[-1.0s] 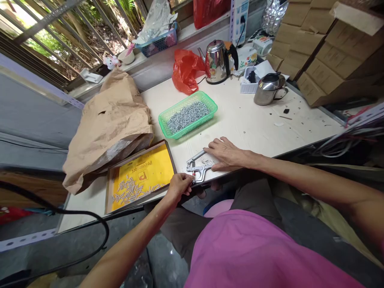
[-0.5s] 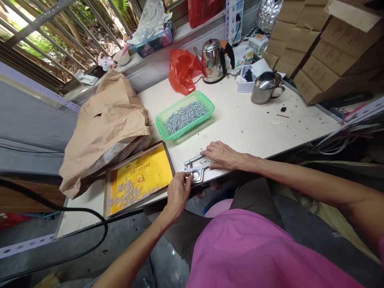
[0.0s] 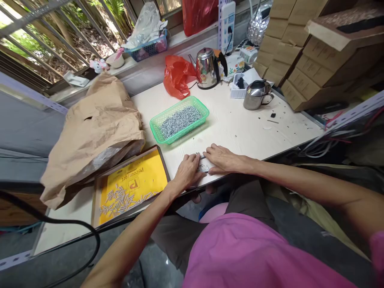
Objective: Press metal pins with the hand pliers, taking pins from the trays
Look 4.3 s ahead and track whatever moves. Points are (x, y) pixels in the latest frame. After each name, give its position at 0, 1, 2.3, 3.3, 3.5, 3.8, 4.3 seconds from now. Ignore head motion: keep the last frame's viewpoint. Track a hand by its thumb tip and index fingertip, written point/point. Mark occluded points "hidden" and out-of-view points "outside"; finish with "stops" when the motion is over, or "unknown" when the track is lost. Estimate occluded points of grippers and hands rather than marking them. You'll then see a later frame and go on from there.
silver metal hand pliers: (202, 165) (195, 167) (192, 175) (196, 168) stops
left hand: (204, 173)/(202, 156) (214, 175)/(214, 166) (148, 197)/(151, 199) (187, 181)/(185, 182) (195, 176)/(191, 182) (198, 175)/(193, 184) (198, 176)/(194, 184)
right hand: (210, 172)/(206, 158) (203, 146)/(204, 147) (181, 149)/(174, 142) (208, 165)/(210, 167) stops

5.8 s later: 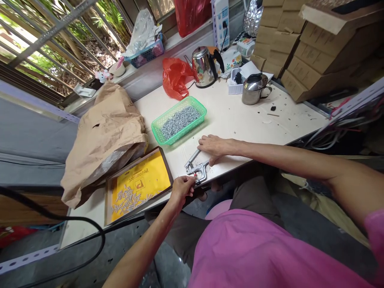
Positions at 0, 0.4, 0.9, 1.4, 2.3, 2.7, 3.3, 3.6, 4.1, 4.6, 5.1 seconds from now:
silver metal hand pliers: (197, 165) (203, 160) (209, 156) (208, 156) (196, 169) (198, 175) (197, 171) (198, 170) (198, 168) stops
left hand: (197, 175)/(194, 184) (206, 169)/(202, 155) (209, 162)/(208, 156) (210, 163)/(209, 155) (230, 188)/(224, 171) (138, 192)/(143, 190) (130, 196)/(133, 198) (129, 192)/(132, 194) (191, 177)/(192, 180) (195, 178)/(195, 181) (196, 179)/(194, 184)
right hand: (209, 164)/(203, 151) (211, 163)/(206, 152) (215, 158)/(214, 152) (213, 159)/(212, 152) (182, 179)/(184, 181) (168, 125)/(166, 122) (205, 167)/(204, 168) (211, 170)/(209, 171) (211, 169)/(208, 168) (211, 169)/(208, 167) (211, 171)/(204, 153)

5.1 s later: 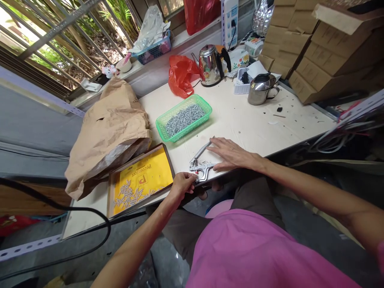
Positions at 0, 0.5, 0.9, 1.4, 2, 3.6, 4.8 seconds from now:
silver metal hand pliers: (202, 164) (202, 163) (202, 164) (203, 164) (212, 158) (200, 165) (193, 170)
left hand: (198, 176)/(196, 181) (199, 175)/(197, 180) (198, 176)/(196, 181) (197, 172)/(195, 174) (214, 165)/(212, 155) (226, 177)/(225, 168) unknown
right hand: (214, 170)/(208, 151) (215, 168)/(209, 150) (216, 168)/(211, 151) (215, 166)/(214, 155) (220, 163)/(217, 154) (189, 180)/(193, 180) (201, 168)/(200, 166)

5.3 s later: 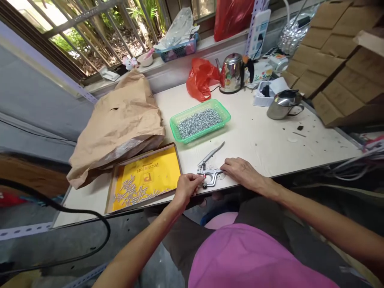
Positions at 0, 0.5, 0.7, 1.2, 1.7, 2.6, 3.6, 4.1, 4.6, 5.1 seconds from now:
silver metal hand pliers: (210, 169) (212, 167) (212, 167) (211, 169) (211, 170) (223, 164) (209, 170) (208, 172) (208, 180) (208, 173)
left hand: (207, 176)/(203, 181) (212, 178)/(204, 184) (213, 179)/(204, 186) (213, 181)/(204, 188) (212, 180)/(205, 187) (223, 173)/(222, 160) (238, 184)/(237, 173) (247, 197)/(239, 174) (135, 179)/(136, 179) (132, 183)/(136, 184)
right hand: (224, 171)/(224, 173) (226, 172)/(226, 173) (226, 172)/(224, 169) (225, 174)/(214, 151) (225, 172)/(220, 158) (230, 171)/(225, 160) (217, 152)/(216, 151) (192, 184)/(194, 187) (201, 128)/(196, 120) (226, 176)/(221, 174)

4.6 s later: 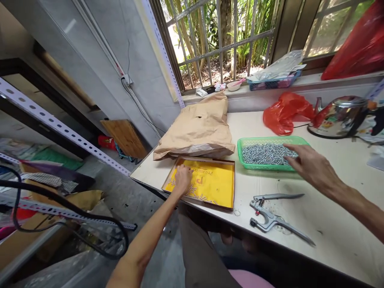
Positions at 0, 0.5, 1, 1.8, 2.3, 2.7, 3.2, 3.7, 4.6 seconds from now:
silver metal hand pliers: (269, 214) (272, 208) (276, 207) (278, 208) (281, 208) (277, 207) (280, 209) (280, 209) (299, 212)
left hand: (192, 170)/(192, 171) (188, 172)/(190, 175) (257, 204)/(254, 203) (276, 220)/(260, 219) (275, 222)/(259, 219) (274, 221)/(257, 219) (273, 221)/(259, 219) (267, 215)/(257, 217) (299, 219)/(298, 211)
right hand: (286, 157)/(280, 146) (298, 226)/(287, 219) (298, 224)/(289, 219) (302, 225)/(293, 219) (299, 229)/(294, 194) (297, 224)/(283, 192) (297, 223)/(286, 195) (298, 221)/(287, 198) (304, 218)/(305, 214)

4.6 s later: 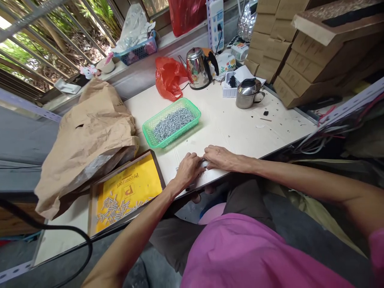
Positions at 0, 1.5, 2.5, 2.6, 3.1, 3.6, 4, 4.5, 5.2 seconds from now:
silver metal hand pliers: (203, 164) (188, 180) (188, 173) (188, 172) (191, 169) (190, 170) (191, 170) (190, 171) (201, 164)
left hand: (205, 168)/(204, 162) (213, 196)/(212, 181) (115, 190)/(116, 192) (135, 185)/(136, 187) (187, 179)/(185, 186) (189, 181)/(185, 188) (190, 181)/(185, 189) (185, 180)/(185, 186) (204, 171)/(200, 162)
right hand: (207, 165)/(207, 161) (165, 179)/(165, 182) (200, 174)/(199, 174) (201, 174)/(199, 174) (203, 170)/(204, 171) (203, 172)/(203, 171) (206, 172)/(191, 152) (203, 166)/(194, 159) (208, 167)/(207, 161)

